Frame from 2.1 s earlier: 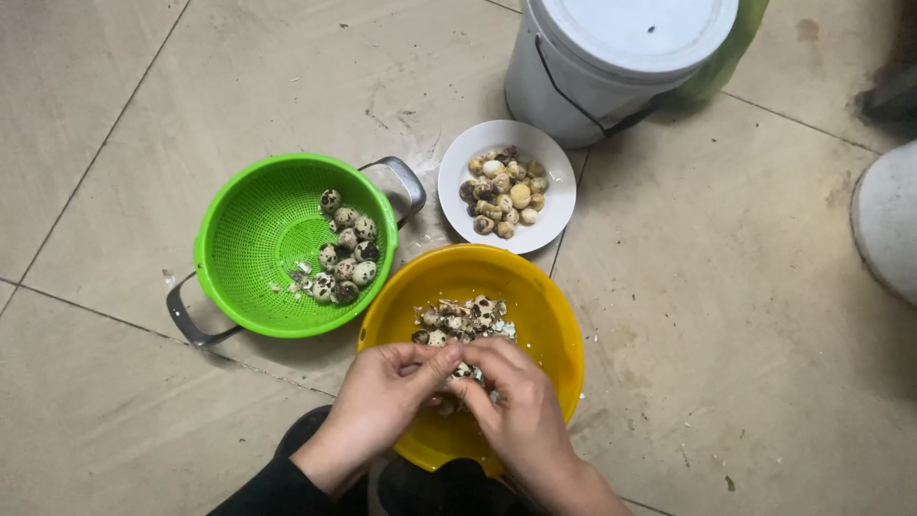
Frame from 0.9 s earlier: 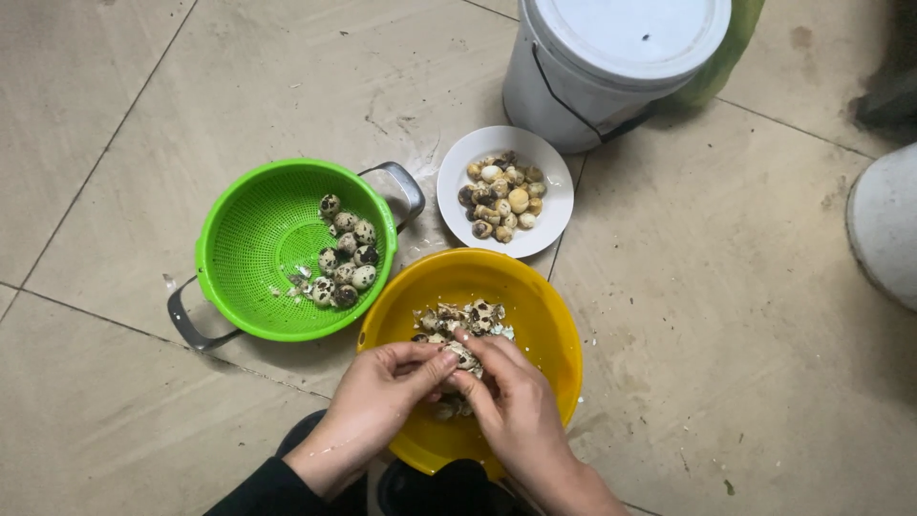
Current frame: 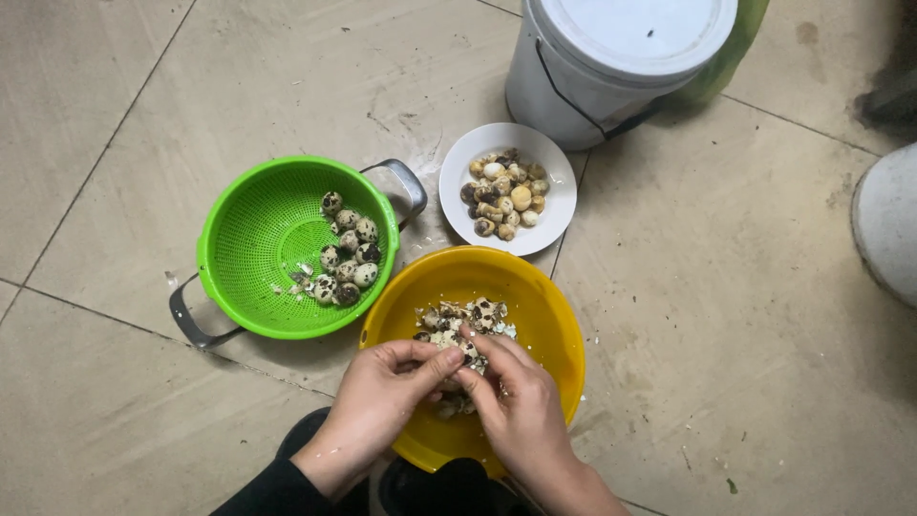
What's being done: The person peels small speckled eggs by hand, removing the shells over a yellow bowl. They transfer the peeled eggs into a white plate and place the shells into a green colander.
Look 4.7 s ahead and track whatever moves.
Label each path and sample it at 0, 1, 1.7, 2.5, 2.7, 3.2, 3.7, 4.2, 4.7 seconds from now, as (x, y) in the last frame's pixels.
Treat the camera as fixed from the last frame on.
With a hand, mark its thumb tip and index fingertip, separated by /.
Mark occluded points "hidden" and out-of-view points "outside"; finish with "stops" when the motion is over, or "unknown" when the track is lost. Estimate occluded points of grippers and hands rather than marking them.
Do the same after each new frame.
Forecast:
small speckled quail egg: (467, 355) (482, 334) (545, 216) (524, 227) stops
small speckled quail egg: (330, 258) (330, 258) (330, 258) (330, 258) (330, 258) (327, 258) (492, 367) (599, 329) (518, 342)
left hand: (460, 357)/(460, 362) (441, 344)/(453, 340) (426, 358)/(428, 344) (390, 316)/(392, 305) (332, 268)/(340, 265) (337, 261)/(329, 240) (488, 371)/(481, 353) (454, 366)/(462, 354) (466, 354)/(468, 337)
right hand: (461, 368)/(461, 326) (491, 352)/(474, 320) (546, 222)/(554, 208) (529, 332)/(527, 307) (525, 360)/(519, 345) (486, 365)/(473, 353) (487, 386)/(489, 356) (596, 333)/(606, 320) (512, 355)/(522, 328)

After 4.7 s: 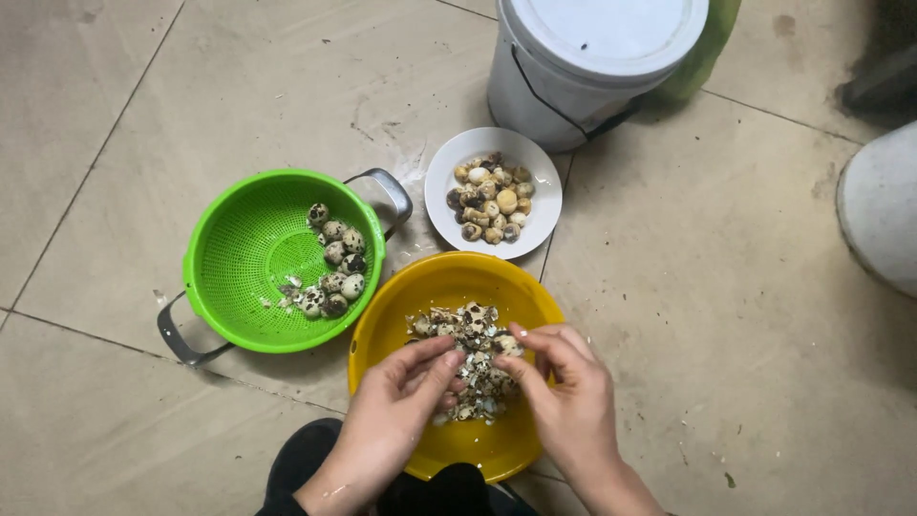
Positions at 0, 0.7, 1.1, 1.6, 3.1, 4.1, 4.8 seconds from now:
small speckled quail egg: (506, 347) (468, 361) (470, 359) (467, 359) (465, 361) (463, 354) (443, 339)
left hand: (455, 361)/(458, 343) (453, 366)/(459, 348) (451, 366)/(454, 342) (448, 371)/(448, 345) (460, 375)/(459, 351) (448, 364)/(448, 347) (439, 363)/(437, 323)
right hand: (501, 360)/(510, 333) (458, 379)/(457, 353) (462, 374)/(459, 343) (459, 375)/(458, 349) (469, 365)/(464, 357) (486, 347)/(481, 341) (485, 348)/(475, 326)

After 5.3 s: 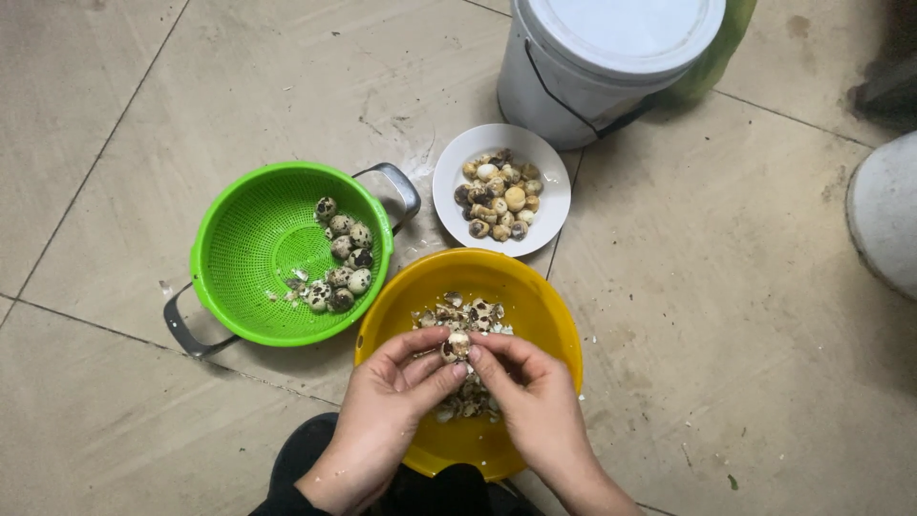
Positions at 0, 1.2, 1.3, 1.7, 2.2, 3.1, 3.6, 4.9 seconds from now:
small speckled quail egg: (457, 345) (460, 347) (460, 349) (461, 342) (461, 278) (475, 201) hidden hidden
small speckled quail egg: (318, 295) (318, 295) (318, 295) (318, 295) (318, 295) (318, 295) (318, 295) (420, 343)
left hand: (460, 372)/(448, 338) (454, 371)/(454, 332) (451, 369)/(454, 332) (450, 357)/(459, 325) (448, 291)/(451, 272) (467, 206)/(462, 197) (465, 335)/(465, 311) (433, 361)/(412, 335)
right hand: (474, 356)/(469, 339) (481, 355)/(475, 350) (480, 357)/(474, 352) (483, 352)/(474, 349) (485, 342)/(477, 321) (486, 377)/(478, 359) (498, 368)/(487, 352) (460, 368)/(451, 334)

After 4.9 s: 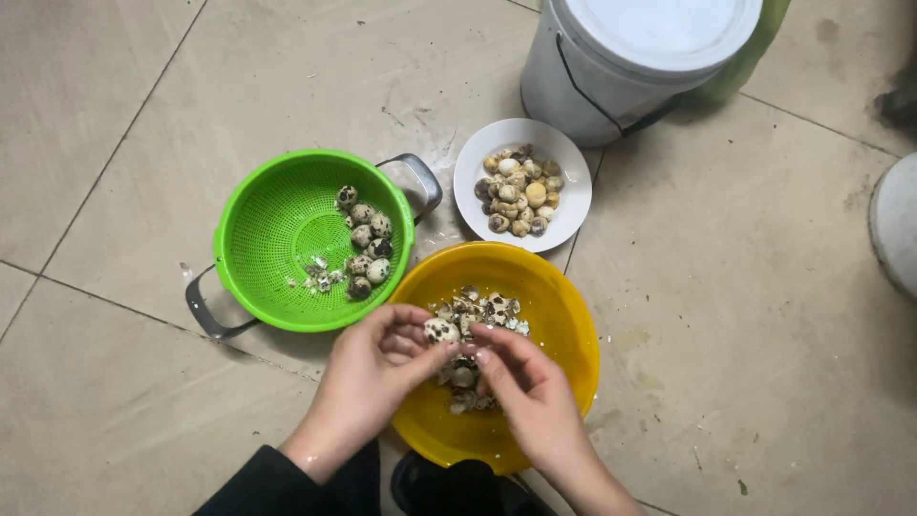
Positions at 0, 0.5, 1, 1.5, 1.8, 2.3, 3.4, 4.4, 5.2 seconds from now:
small speckled quail egg: (441, 333) (587, 314) (610, 313) (463, 347) (463, 348) (472, 352) (468, 347) (469, 344) (472, 352)
left hand: (454, 351)/(433, 325) (455, 354)/(456, 351) (453, 361)/(458, 347) (459, 365)/(461, 332) (471, 371)/(465, 328) (472, 369)/(470, 336) (466, 370)/(451, 343) (463, 362)/(461, 327) (472, 370)/(469, 339)
right hand: (481, 359)/(471, 326) (582, 330)/(594, 300) (606, 325)/(614, 307) (473, 371)/(482, 307) (483, 361)/(476, 341) (498, 349)/(492, 342) (490, 349)/(483, 341) (501, 350)/(499, 310) (494, 349)/(487, 346)

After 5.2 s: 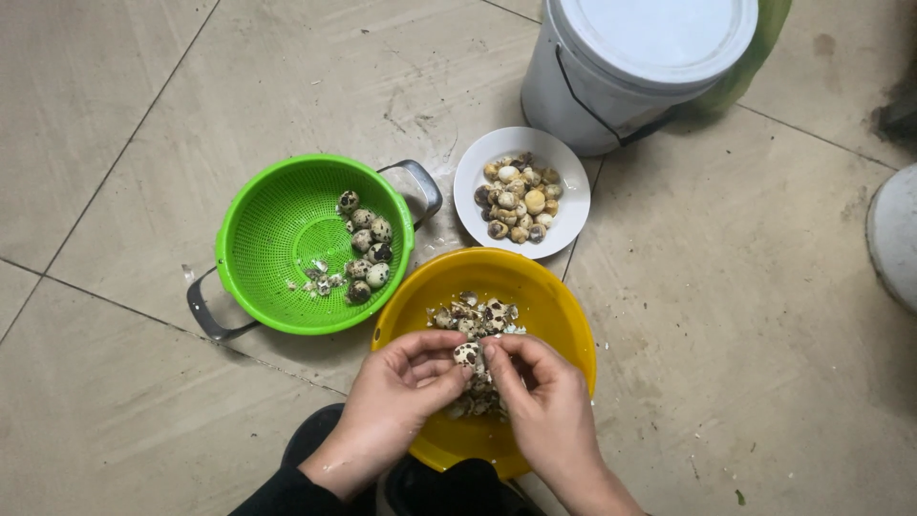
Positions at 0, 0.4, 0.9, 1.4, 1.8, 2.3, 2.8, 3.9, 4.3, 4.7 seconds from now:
small speckled quail egg: (468, 355) (475, 358) (469, 345) (455, 338) (463, 350) (467, 349) (464, 340) (508, 194) (508, 198) (530, 202)
left hand: (468, 373)/(466, 343) (475, 378)/(472, 349) (456, 362)/(455, 335) (454, 360)/(439, 327) (465, 374)/(452, 342) (469, 373)/(457, 341) (451, 358)/(455, 326) (504, 196)/(505, 193) (512, 198)/(504, 192) (524, 203)/(522, 198)
right hand: (490, 353)/(484, 350) (503, 343)/(492, 346) (495, 346)/(487, 337) (477, 376)/(475, 337) (486, 358)/(480, 345) (490, 355)/(482, 352) (501, 351)/(493, 346) (480, 401)/(466, 388) (487, 405)/(475, 392) (472, 415)/(476, 400)

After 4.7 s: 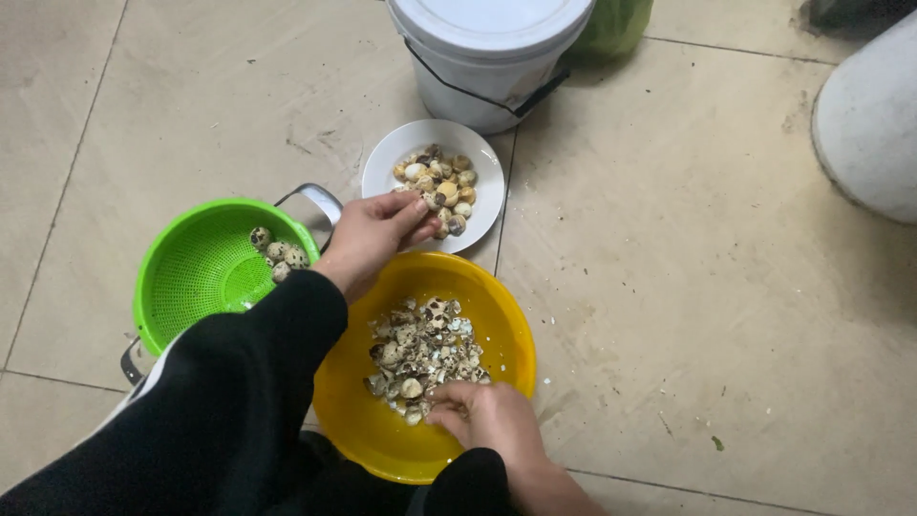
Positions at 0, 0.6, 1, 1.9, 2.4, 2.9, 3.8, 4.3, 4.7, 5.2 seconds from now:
small speckled quail egg: (433, 201) (388, 300) (370, 351) (380, 367) (386, 360) (387, 357) (378, 358) (378, 378) (366, 399) (365, 357)
left hand: (422, 205)/(427, 198) (382, 333)/(388, 287) (370, 378)/(367, 341) (389, 390)/(375, 363) (388, 389)/(381, 356) (388, 387)/(375, 346) (371, 381)/(395, 351) (355, 383)/(396, 339) (357, 388)/(365, 397) (355, 377)/(376, 342)
right hand: (426, 422)/(430, 406) (446, 383)/(432, 347) (401, 368)/(397, 352) (394, 372)/(385, 371) (404, 368)/(400, 368) (406, 363)/(406, 357) (428, 351)/(426, 358) (443, 342)/(443, 345) (450, 338)/(451, 336) (414, 363)/(408, 349)

